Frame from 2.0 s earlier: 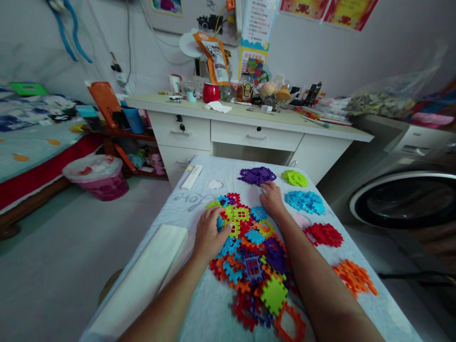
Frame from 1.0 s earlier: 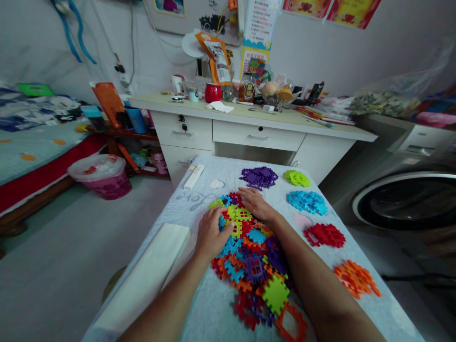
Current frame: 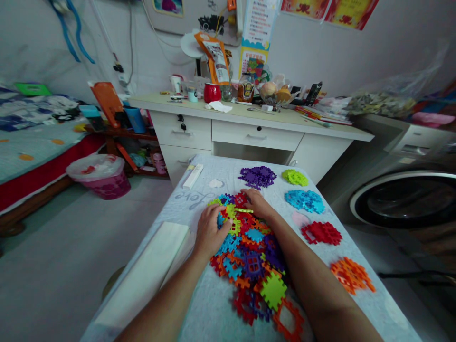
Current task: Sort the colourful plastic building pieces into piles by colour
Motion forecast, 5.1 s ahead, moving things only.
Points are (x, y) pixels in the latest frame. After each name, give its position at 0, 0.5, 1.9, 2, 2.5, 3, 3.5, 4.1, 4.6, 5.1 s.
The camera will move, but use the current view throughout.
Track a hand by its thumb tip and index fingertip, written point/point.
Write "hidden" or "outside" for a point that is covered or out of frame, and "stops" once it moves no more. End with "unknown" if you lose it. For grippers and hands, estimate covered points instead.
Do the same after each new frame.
small red plastic piece: (241, 199) (250, 195) (314, 220) (318, 225) (307, 229) (304, 229) hidden hidden hidden hidden
light blue plastic piece: (260, 211) (260, 211) (260, 211) (260, 211) (260, 211) (260, 211) (259, 211) (285, 201) (311, 201) (311, 203)
right hand: (246, 205)/(240, 192) (256, 197)/(255, 191) (313, 227)/(308, 214) (317, 231)/(312, 219) (309, 236)/(303, 226) (298, 231)/(293, 223) (261, 219)/(260, 211) (293, 201)/(288, 203) (318, 204)/(312, 206) (319, 206)/(311, 201)

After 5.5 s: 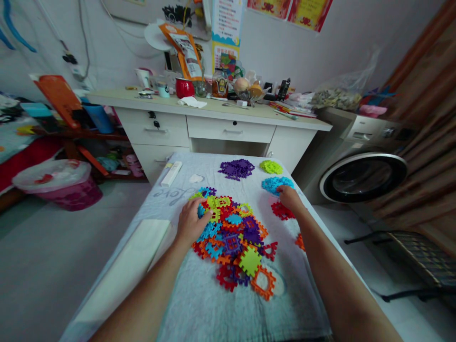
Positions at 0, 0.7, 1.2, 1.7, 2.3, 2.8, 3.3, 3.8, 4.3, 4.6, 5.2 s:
small lime green frame piece: (246, 210) (246, 208) (247, 209) (253, 188) (244, 195) (260, 173) (270, 161) (267, 163) (270, 166) hidden hidden
right hand: (283, 195)/(275, 192) (249, 215)/(246, 203) (248, 211)/(246, 206) (257, 188)/(260, 189) (252, 199)/(250, 201) (268, 177)/(267, 176) (277, 164)/(278, 159) (271, 169)/(273, 161) unknown

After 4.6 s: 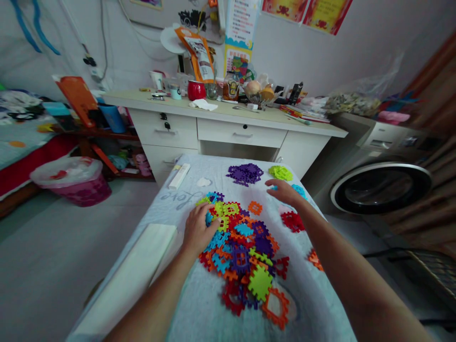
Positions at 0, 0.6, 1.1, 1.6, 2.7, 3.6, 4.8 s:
small orange square piece: (255, 207) (265, 209) (322, 248) (316, 257) hidden hidden hidden
solid lime green square piece: (260, 282) (260, 282) (260, 282) (260, 282) (260, 282) (258, 281) (250, 241)
right hand: (269, 192)/(265, 185) (263, 215)/(264, 203) (317, 254)/(314, 238) (315, 264)/(312, 244) (281, 250)/(273, 245) (252, 319)/(255, 255) (274, 275)/(270, 245)

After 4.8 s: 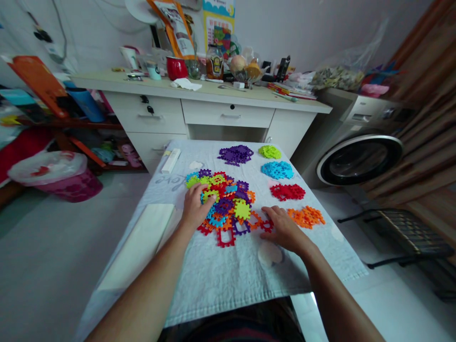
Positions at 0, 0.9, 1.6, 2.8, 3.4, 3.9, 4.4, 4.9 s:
red triangular piece: (266, 225) (275, 202) (281, 202) (285, 195) hidden hidden hidden hidden
right hand: (263, 233)/(260, 211) (280, 202)/(278, 205) (284, 198)/(277, 196) (290, 196)/(281, 194) (284, 199)/(278, 192) (284, 198)/(285, 194) (272, 201)/(272, 200) (260, 216)/(259, 218)

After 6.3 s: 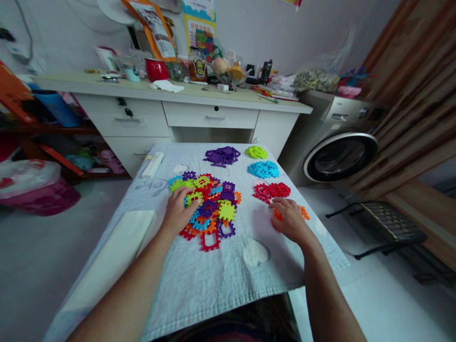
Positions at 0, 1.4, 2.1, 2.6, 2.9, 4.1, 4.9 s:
solid lime green square piece: (227, 210) (259, 152) (256, 150) (252, 149) hidden hidden hidden
lime green frame piece: (202, 181) (202, 181) (202, 181) (202, 181) (202, 181) (201, 180) (230, 154)
left hand: (197, 200)/(194, 191) (192, 194)/(191, 188) stops
right hand: (274, 217)/(268, 209) (260, 155)/(263, 152) (260, 150)/(260, 147) (256, 157)/(252, 151) (255, 157)/(251, 151) (213, 182)/(207, 178) (236, 157)/(235, 157)

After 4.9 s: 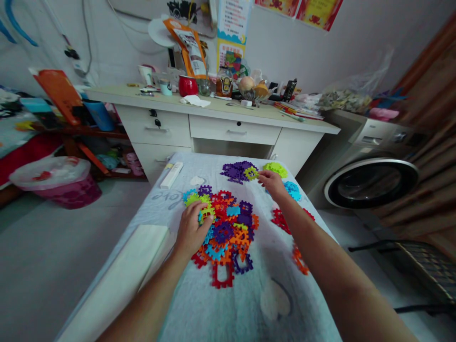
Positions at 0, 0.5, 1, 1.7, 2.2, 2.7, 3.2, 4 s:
lime green frame piece: (251, 173) (293, 171) (286, 176) (278, 173) hidden hidden hidden hidden
small orange plastic piece: hidden hidden hidden hidden hidden (238, 203) (308, 235) (330, 254)
right hand: (257, 177)/(255, 176) (294, 171)/(293, 171) (290, 175)/(287, 175) (279, 178)/(274, 177) (233, 203)/(228, 202) (247, 204)/(242, 203) (320, 240)/(314, 237) (331, 269)/(326, 268)

